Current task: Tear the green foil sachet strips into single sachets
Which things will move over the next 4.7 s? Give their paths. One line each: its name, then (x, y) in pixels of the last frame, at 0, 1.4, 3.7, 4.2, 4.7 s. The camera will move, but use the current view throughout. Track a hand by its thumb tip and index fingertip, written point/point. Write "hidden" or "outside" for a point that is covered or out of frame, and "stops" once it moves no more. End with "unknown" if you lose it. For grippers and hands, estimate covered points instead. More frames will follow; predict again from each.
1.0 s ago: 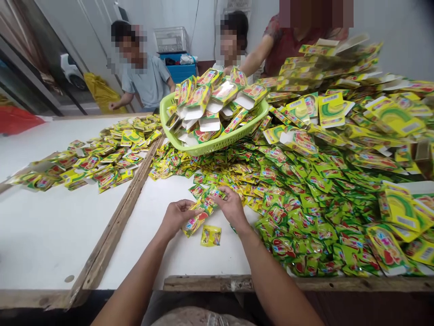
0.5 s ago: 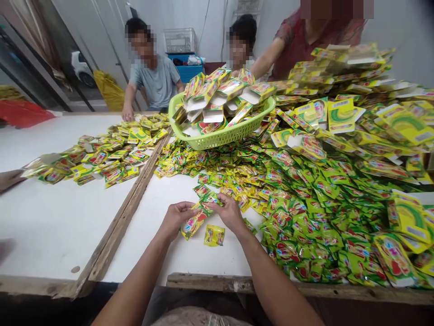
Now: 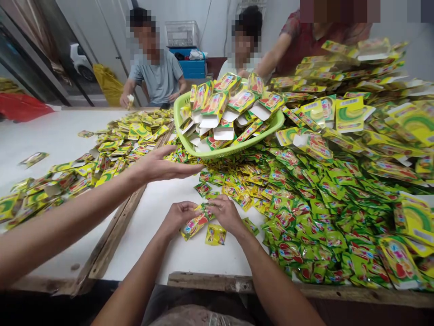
yellow printed carton: (195, 225) (201, 210) hidden hidden hidden
yellow foil sachet: (216, 235) (216, 235) (216, 235) (216, 243) (213, 222)
left hand: (202, 213)/(200, 210) (208, 218)/(207, 209) (217, 215)/(211, 206) (212, 227)/(210, 223) (219, 228)/(212, 220)

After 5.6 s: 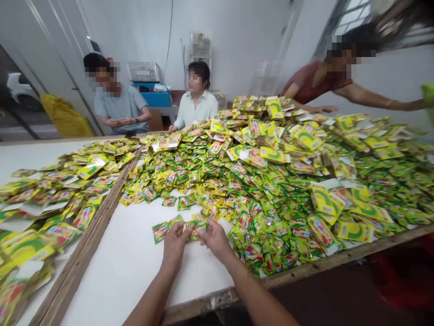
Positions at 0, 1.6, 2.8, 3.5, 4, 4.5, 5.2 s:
green foil sachet: (200, 227) hidden (188, 227) (187, 229) hidden hidden hidden
yellow printed carton: (254, 158) hidden (173, 250) (173, 253) (166, 266) (84, 235) (49, 249)
yellow foil sachet: hidden hidden hidden hidden (192, 221) (195, 219) (195, 212)
left hand: (195, 226)/(189, 225) (193, 225)/(194, 228) (178, 244)/(178, 242) (176, 244)/(180, 235) (171, 245)/(178, 245) (81, 229)/(63, 229) (178, 222)/(176, 217)

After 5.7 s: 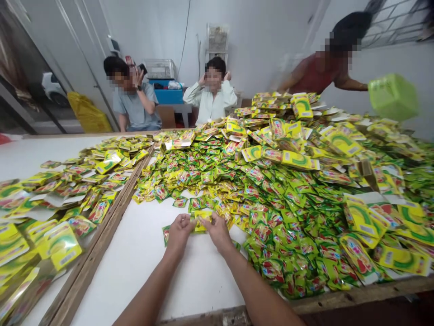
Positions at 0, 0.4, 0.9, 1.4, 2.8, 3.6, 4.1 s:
green foil sachet: (193, 221) (211, 211) (211, 214) hidden hidden hidden hidden
yellow foil sachet: (203, 219) (219, 210) (215, 211) (226, 208) (205, 223) (197, 230) (193, 234)
yellow printed carton: hidden (235, 146) (240, 145) (196, 231) (190, 239) (181, 243) (178, 245)
left hand: (197, 218)/(190, 218) (214, 190)/(207, 188) (242, 150)/(234, 147) (189, 236)/(188, 225) (191, 235)/(189, 233) (182, 239)/(183, 233) (180, 239)/(180, 233)
right hand: (199, 218)/(202, 219) (215, 207)/(217, 207) (209, 213)/(212, 216) (222, 206)/(226, 211) (204, 224)/(206, 221) (197, 231)/(200, 226) (194, 237)/(198, 231)

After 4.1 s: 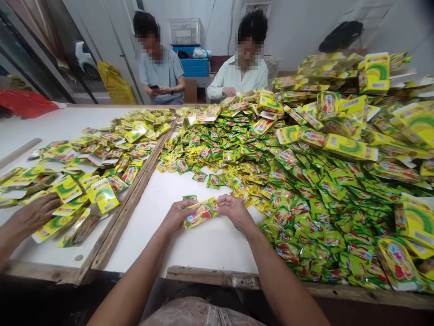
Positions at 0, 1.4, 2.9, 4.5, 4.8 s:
yellow printed carton: (198, 214) (107, 183) (85, 195) stops
green foil sachet: (190, 199) (190, 199) (194, 208) hidden hidden
yellow printed carton: hidden hidden hidden (212, 114) (210, 123)
left hand: (200, 209)/(199, 205) (121, 184)/(110, 184) (198, 204)/(191, 203) (210, 123)/(214, 111) (204, 131)/(212, 123)
right hand: (213, 210)/(216, 205) (227, 183)/(223, 174) (213, 202)/(216, 197) unknown

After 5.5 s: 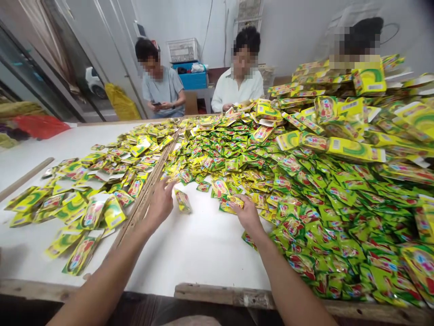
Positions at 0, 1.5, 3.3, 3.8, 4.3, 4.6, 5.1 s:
green foil sachet: (226, 206) (219, 219) hidden hidden hidden hidden hidden
yellow foil sachet: (235, 202) (223, 212) hidden hidden hidden hidden hidden
yellow printed carton: (182, 200) (203, 229) (109, 193) (109, 202) stops
yellow printed carton: (220, 188) (220, 188) (212, 192) (200, 227) (202, 236) (202, 240) (203, 241)
yellow foil sachet: hidden hidden hidden (243, 215) (232, 223) (221, 228) (222, 226)
left hand: (173, 192)/(177, 186) (204, 226)/(201, 223) (136, 193)/(123, 187) (200, 241)/(197, 219) (204, 234)/(203, 228) (204, 236)/(205, 231) (207, 235)/(208, 231)
right hand: (231, 202)/(231, 197) (219, 214)/(217, 211) (211, 206)/(216, 188) (242, 224)/(240, 210) (231, 222)/(227, 209) (217, 224)/(220, 216) (224, 218)/(230, 218)

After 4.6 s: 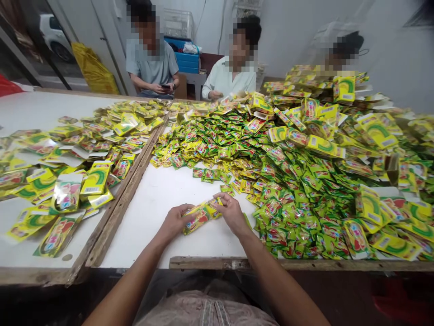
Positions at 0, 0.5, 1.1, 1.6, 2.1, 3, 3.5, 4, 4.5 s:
yellow printed carton: (197, 218) (198, 218) (205, 220) (203, 220) (195, 221) (194, 217) (191, 220) (109, 171) (71, 182)
green foil sachet: hidden hidden hidden (231, 210) (213, 211) hidden hidden hidden hidden
green foil sachet: (227, 190) (227, 190) (227, 190) (227, 190) (227, 190) (227, 190) (227, 190) (227, 190) (205, 203)
left hand: (199, 214)/(199, 211) (202, 213)/(201, 210) (206, 216)/(206, 212) (204, 216)/(202, 214) (198, 216)/(198, 213) (198, 213)/(196, 209) (197, 212)/(197, 210) (123, 172)/(111, 172) (201, 200)/(191, 195)
right hand: (212, 203)/(213, 197) (218, 198)/(222, 199) (223, 206)/(225, 210) (235, 220)/(229, 210) (220, 211)/(217, 214) (202, 213)/(203, 209) (197, 221)/(200, 208) (236, 193)/(230, 184) (216, 191)/(213, 186)

